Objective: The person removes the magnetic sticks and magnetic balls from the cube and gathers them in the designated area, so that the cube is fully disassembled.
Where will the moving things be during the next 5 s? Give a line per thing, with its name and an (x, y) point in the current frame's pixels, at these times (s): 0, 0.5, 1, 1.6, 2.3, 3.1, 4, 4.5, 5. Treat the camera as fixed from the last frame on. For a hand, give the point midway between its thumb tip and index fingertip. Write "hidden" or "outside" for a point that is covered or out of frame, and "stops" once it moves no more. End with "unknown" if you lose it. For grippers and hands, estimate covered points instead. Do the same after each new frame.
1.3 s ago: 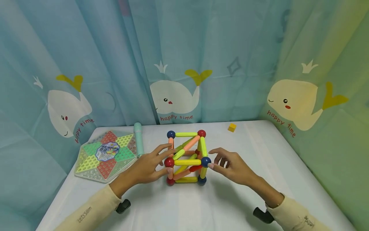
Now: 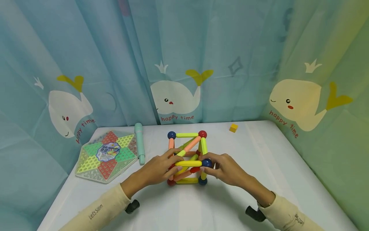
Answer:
blue magnetic ball: (207, 164) (207, 164) (208, 164) (208, 163) (209, 163) (209, 162) (213, 159) (213, 163) (222, 159)
short red magnetic stick: (195, 169) (195, 169) (196, 170) (196, 170) (197, 171) (199, 172) (212, 174) (215, 179) (221, 175)
right hand: (208, 166) (207, 166) (208, 166) (209, 165) (209, 166) (214, 161) (215, 161) (213, 163) (226, 159)

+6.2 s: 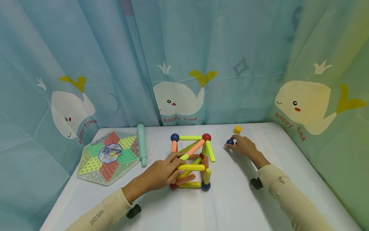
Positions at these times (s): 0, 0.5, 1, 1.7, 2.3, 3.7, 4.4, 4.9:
blue magnetic ball: (230, 142) (228, 143) (224, 147) stops
short red magnetic stick: hidden hidden (239, 153) (226, 168) (221, 169) stops
right hand: (236, 145) (233, 144) (242, 151) (232, 171) (225, 173) (223, 171) (216, 177) (212, 180)

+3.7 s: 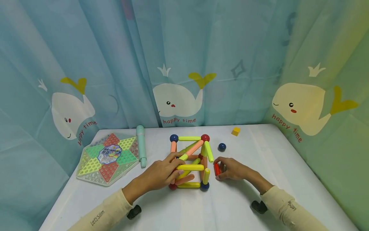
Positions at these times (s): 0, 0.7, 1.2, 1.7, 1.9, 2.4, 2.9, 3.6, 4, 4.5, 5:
long yellow magnetic stick: (206, 176) (206, 176) (206, 176) (206, 177) (206, 177) (207, 176) (208, 175) (215, 184) (217, 191) (214, 194) (213, 195)
left hand: (191, 169) (191, 169) (190, 166) (185, 137) (187, 135) (188, 139) (188, 139) (184, 139) stops
right hand: (222, 171) (215, 177) (211, 179) (211, 181) (211, 183) (211, 183) (212, 184) (218, 186) (219, 190) (219, 196) (218, 197)

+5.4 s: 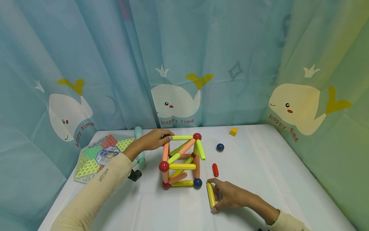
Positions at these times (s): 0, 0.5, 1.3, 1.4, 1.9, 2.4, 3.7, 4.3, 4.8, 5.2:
long lime green magnetic stick: (201, 150) (201, 150) (202, 150) (204, 149) hidden hidden (217, 194) (214, 196) stops
right hand: (216, 196) (219, 180) (206, 148) (207, 147) (208, 140) (210, 141) (221, 186) (216, 191) (216, 186) (202, 167)

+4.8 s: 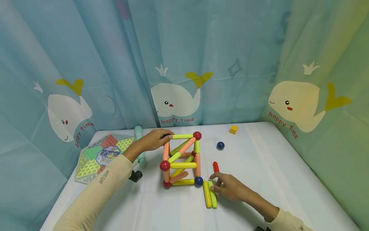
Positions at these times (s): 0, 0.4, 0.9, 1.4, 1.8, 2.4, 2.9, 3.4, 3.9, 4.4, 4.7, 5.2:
long yellow magnetic stick: (183, 166) (183, 166) (181, 165) (180, 166) (184, 168) (192, 167) (220, 179) (225, 192) (220, 192) (220, 193) (218, 196) (218, 196)
right hand: (217, 184) (203, 165) (182, 166) (180, 169) (186, 173) (193, 172) (221, 179) (224, 185) (219, 188) (218, 189) (218, 184) (185, 176)

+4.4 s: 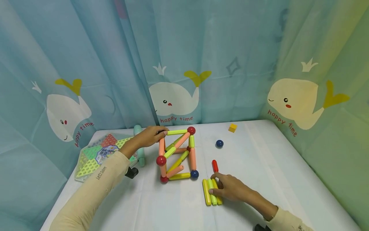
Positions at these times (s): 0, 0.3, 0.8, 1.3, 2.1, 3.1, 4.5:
long salmon pink magnetic stick: (175, 171) (175, 171) (175, 171) (170, 171) (181, 171) (221, 190) (220, 191)
right hand: (217, 187) (216, 182) (184, 174) (176, 175) (186, 174) (223, 182) (224, 175)

